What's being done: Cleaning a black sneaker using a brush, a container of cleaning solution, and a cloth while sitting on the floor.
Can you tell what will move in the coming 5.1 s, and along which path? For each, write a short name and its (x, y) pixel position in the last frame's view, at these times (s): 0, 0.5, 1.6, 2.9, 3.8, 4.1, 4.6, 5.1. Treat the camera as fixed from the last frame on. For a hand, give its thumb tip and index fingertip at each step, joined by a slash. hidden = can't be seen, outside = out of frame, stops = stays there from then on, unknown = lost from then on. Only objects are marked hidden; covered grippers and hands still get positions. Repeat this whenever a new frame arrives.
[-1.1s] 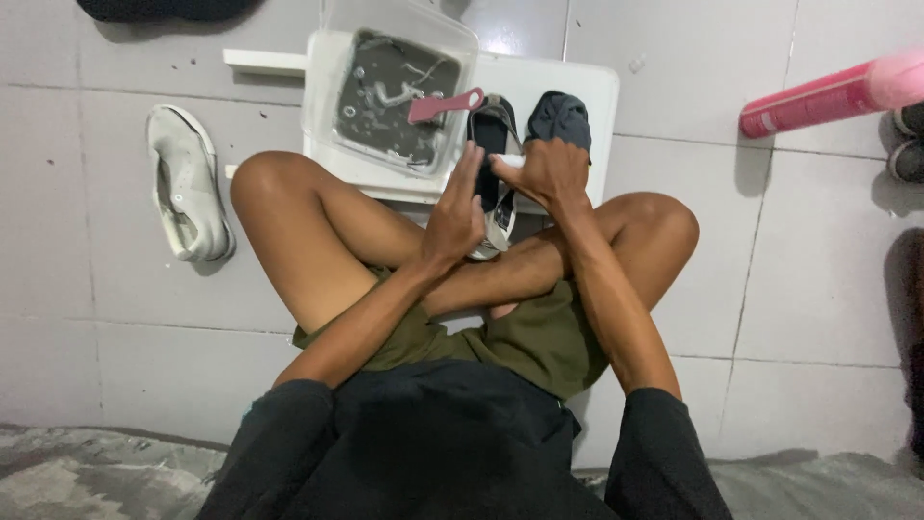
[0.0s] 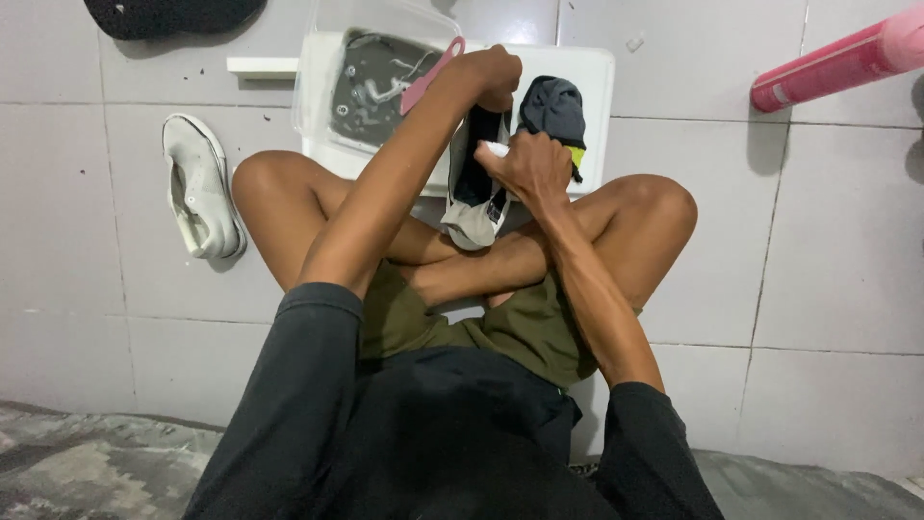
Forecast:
black canvas sneaker: (478, 170) (478, 168) (485, 162) (484, 155) (487, 169) (487, 171) (486, 176) (538, 161)
small white spray bottle: (501, 150) (500, 153) (493, 194) (546, 157) (521, 165) (535, 152) (559, 142) (629, 136)
left hand: (499, 94)/(495, 99) (486, 99)/(492, 100) (452, 207)/(433, 199) (505, 168)/(499, 152) (476, 160)/(481, 169) (478, 158)/(476, 173) (500, 180)/(494, 165) (551, 161)/(532, 152)
right hand: (484, 144)/(524, 168) (480, 147)/(523, 171) (464, 197)/(498, 220) (522, 130)/(534, 183) (496, 161)/(530, 189) (513, 145)/(538, 181) (536, 111)/(540, 165) (676, 100)/(614, 132)

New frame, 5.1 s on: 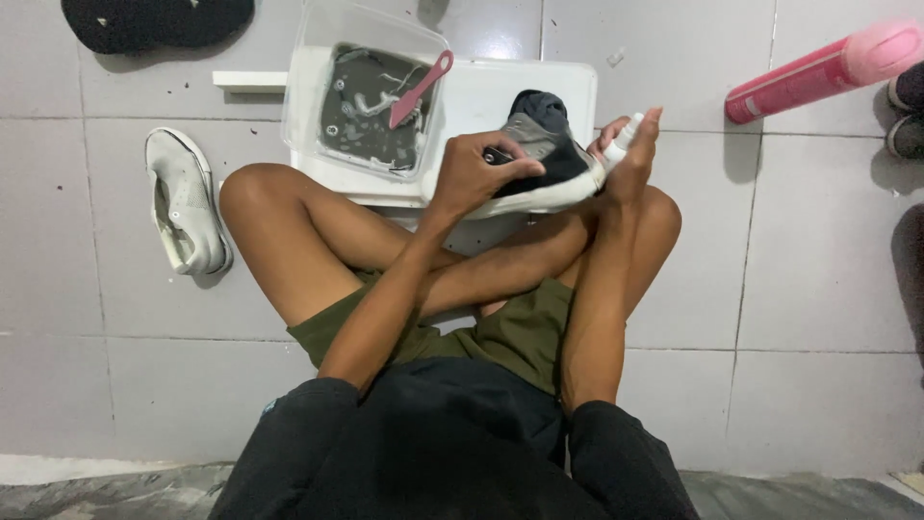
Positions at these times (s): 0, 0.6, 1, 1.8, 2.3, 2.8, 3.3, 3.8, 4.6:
black canvas sneaker: (531, 170) (508, 176) (494, 146) (462, 152) stops
small white spray bottle: (618, 146) (540, 191) (543, 189) (487, 208) (493, 176) (503, 158) (516, 145) (521, 140) (501, 177)
left hand: (545, 170)/(526, 161) (517, 107)/(521, 125) (508, 148)/(490, 166) (459, 183)/(461, 198) (458, 172)/(462, 201) (463, 176)/(465, 201) (462, 176)/(468, 174) (467, 175)/(470, 179) (459, 170)/(462, 165)
right hand: (662, 111)/(603, 142) (537, 150)/(524, 183) (533, 143)/(529, 194) (464, 202)/(495, 229) (471, 169)/(497, 196) (482, 146)/(500, 176) (499, 128)/(513, 166) (510, 124)/(516, 163) (480, 168)/(497, 195)

